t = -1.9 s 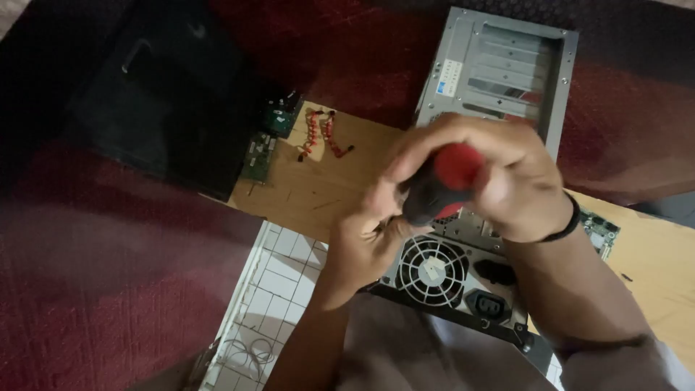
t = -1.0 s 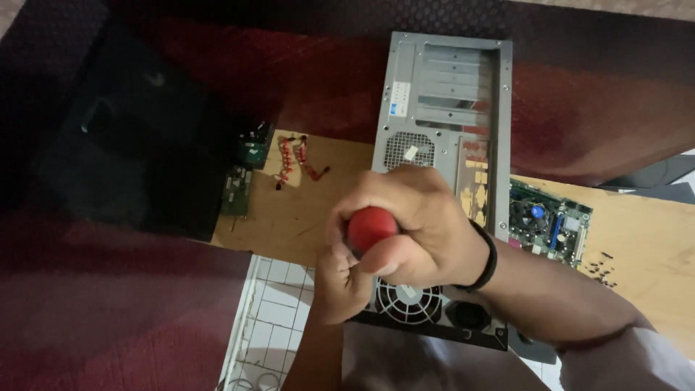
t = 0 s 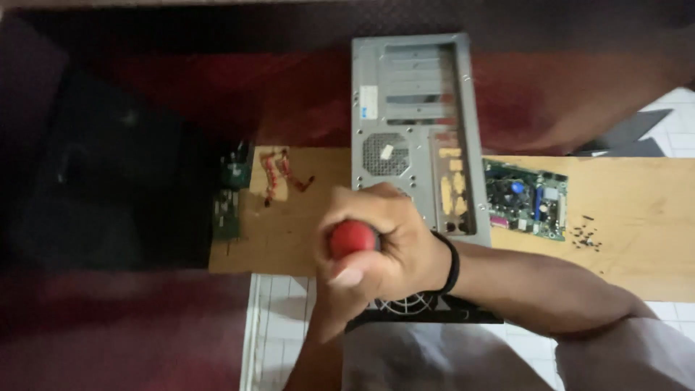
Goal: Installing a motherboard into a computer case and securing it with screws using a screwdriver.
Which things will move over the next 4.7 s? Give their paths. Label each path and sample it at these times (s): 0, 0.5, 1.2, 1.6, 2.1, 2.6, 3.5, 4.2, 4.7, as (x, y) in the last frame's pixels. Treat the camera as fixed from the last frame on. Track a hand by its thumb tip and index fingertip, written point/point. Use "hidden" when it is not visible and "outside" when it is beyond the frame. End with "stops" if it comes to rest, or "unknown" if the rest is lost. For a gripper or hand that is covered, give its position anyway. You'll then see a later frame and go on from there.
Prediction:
red and black screwdriver: (353, 240) (608, 307) (480, 355) (434, 372) (508, 374) (460, 367) (528, 345) (520, 301) (510, 290)
open metal computer case: (418, 179) (410, 194) (411, 200) (415, 211) (399, 254) (394, 254) (387, 257) (396, 250) (396, 236)
left hand: (379, 251)/(365, 235) (339, 270)/(374, 258) (364, 333)/(373, 257) (342, 339)/(365, 255) outside/(401, 330) (355, 386)/(398, 341) (347, 377)/(385, 341) (344, 256)/(304, 229) (334, 216)/(312, 183)
right hand: (334, 277)/(326, 256) outside (506, 304)/(491, 311) (493, 308)/(491, 300) (515, 316)/(495, 320) (484, 317)/(455, 348) (526, 290)/(553, 289) (506, 290)/(528, 287) (489, 283)/(500, 295)

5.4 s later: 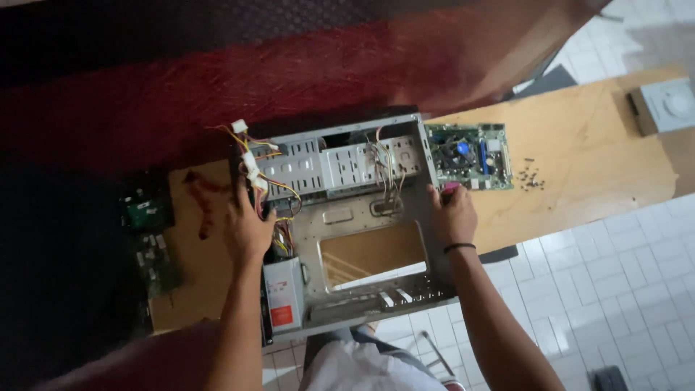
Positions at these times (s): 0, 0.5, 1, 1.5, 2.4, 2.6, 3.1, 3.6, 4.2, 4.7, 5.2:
red and black screwdriver: (447, 194) (450, 194) (450, 195) (450, 193) (449, 188) (449, 188) (449, 188) (450, 185) (452, 187) (500, 238) (478, 210)
open metal computer case: (345, 226) (345, 216) (344, 217) (343, 215) (344, 211) (344, 209) (345, 208) (345, 209) (356, 210) (363, 216) (361, 217)
right hand: (429, 187)/(450, 198) (431, 189)/(449, 198) (433, 191)/(450, 199) (434, 185)/(449, 196) (433, 182)/(448, 192) (432, 181)/(447, 192) (434, 181)/(448, 193) (434, 180)/(447, 191) (440, 181)/(447, 195) (522, 211)/(517, 218) (495, 204)/(498, 215)

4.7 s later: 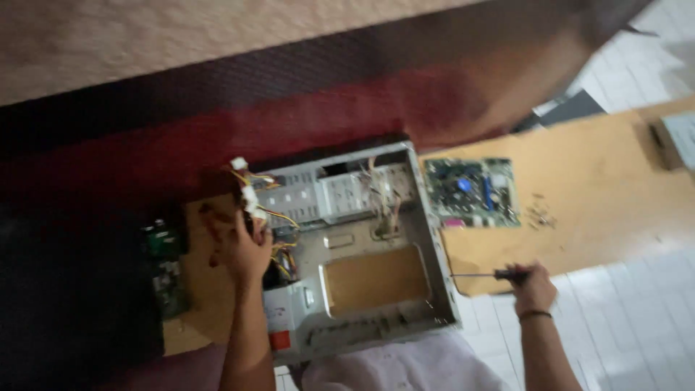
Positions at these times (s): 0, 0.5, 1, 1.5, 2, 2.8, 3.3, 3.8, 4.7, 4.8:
red and black screwdriver: (503, 275) (481, 245) (476, 244) (481, 243) (479, 244) (472, 260) stops
power cables with white connectors: (255, 206) (255, 206) (242, 222) (245, 247) (238, 240) stops
thin front panel wire bundle: (382, 198) (382, 198) (382, 198) (382, 198) (382, 198) (382, 198) (384, 199) (385, 197) (421, 187) (417, 183)
left hand: (267, 232)/(237, 210) (267, 230)/(235, 206) (240, 232)/(239, 241) (234, 240)/(238, 244) (246, 228)/(245, 248) (250, 225)/(236, 240) (253, 226)/(235, 239) (251, 226)/(233, 240) (256, 229)/(232, 240) (257, 228)/(232, 241)
right hand: (527, 249)/(523, 255) (501, 239)/(503, 250) (482, 238)/(505, 240) (495, 238)/(509, 240) (492, 243)/(518, 251) (376, 230)/(377, 231) (381, 213)/(378, 222) (382, 196)/(386, 217) (450, 129)/(438, 152) (444, 130)/(440, 148)

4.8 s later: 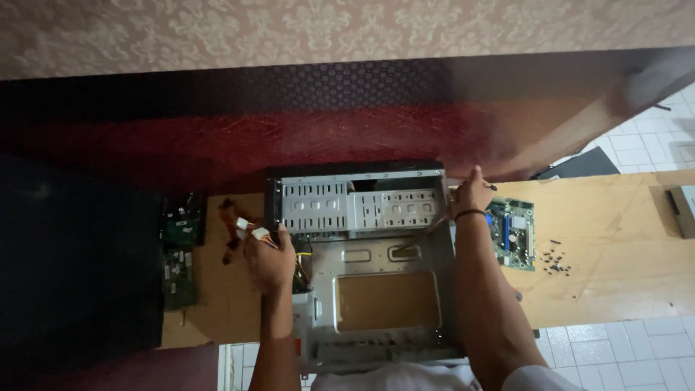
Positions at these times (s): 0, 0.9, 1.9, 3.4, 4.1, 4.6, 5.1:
green motherboard with fan: (506, 231) (506, 231) (495, 223) (384, 288) (367, 311) (365, 308) (375, 297)
left hand: (284, 229)/(257, 237) (284, 223)/(255, 221) (283, 226)/(261, 239) (290, 237)/(274, 242) (295, 267)/(275, 272) stops
right hand: (477, 166)/(470, 182) (453, 164)/(446, 169) (460, 215)/(490, 206) (374, 261)/(383, 228) (330, 309)/(358, 266) (325, 308)/(355, 261) (339, 295)/(371, 257)

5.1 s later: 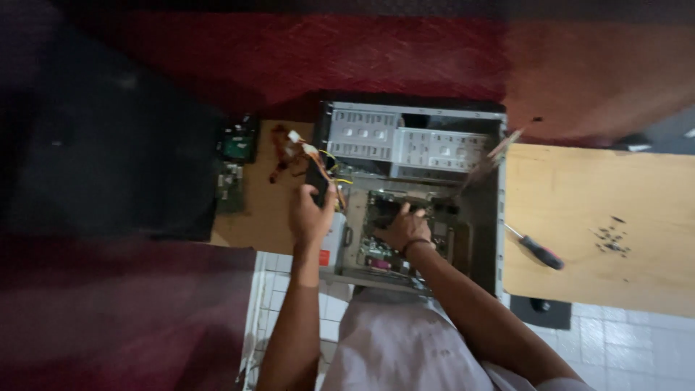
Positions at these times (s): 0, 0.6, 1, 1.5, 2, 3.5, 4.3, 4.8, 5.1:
right hand: (371, 232)/(409, 204) (377, 239)/(401, 204) (390, 239)/(392, 207) (388, 248)/(389, 207) (385, 241)/(392, 198) (384, 249)/(384, 208) stops

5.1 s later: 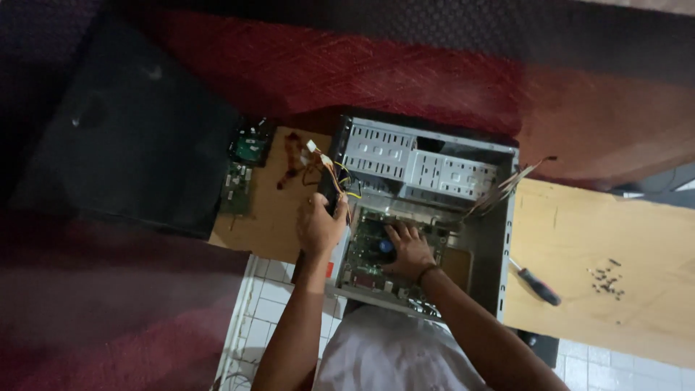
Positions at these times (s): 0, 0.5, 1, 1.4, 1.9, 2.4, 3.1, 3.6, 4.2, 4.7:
open metal computer case: (421, 217) (421, 217) (421, 217) (421, 217) (428, 219) (420, 230) (419, 224) (406, 232) (405, 229) (389, 244)
left hand: (346, 200)/(326, 205) (344, 199)/(326, 204) (345, 197)/(326, 202) (346, 198)/(326, 203) (349, 203)/(328, 205) (344, 221)/(326, 209) (331, 220)/(323, 217) (335, 226)/(322, 222) (367, 299)/(358, 294) (362, 305)/(354, 286)
right hand: (382, 270)/(386, 226) (379, 272)/(386, 229) (382, 271)/(385, 232) (379, 270)/(384, 230) (382, 267)/(384, 221) (377, 269)/(384, 221) (381, 271)/(389, 224) (380, 266)/(387, 221) (375, 268)/(390, 220) (367, 276)/(382, 232)

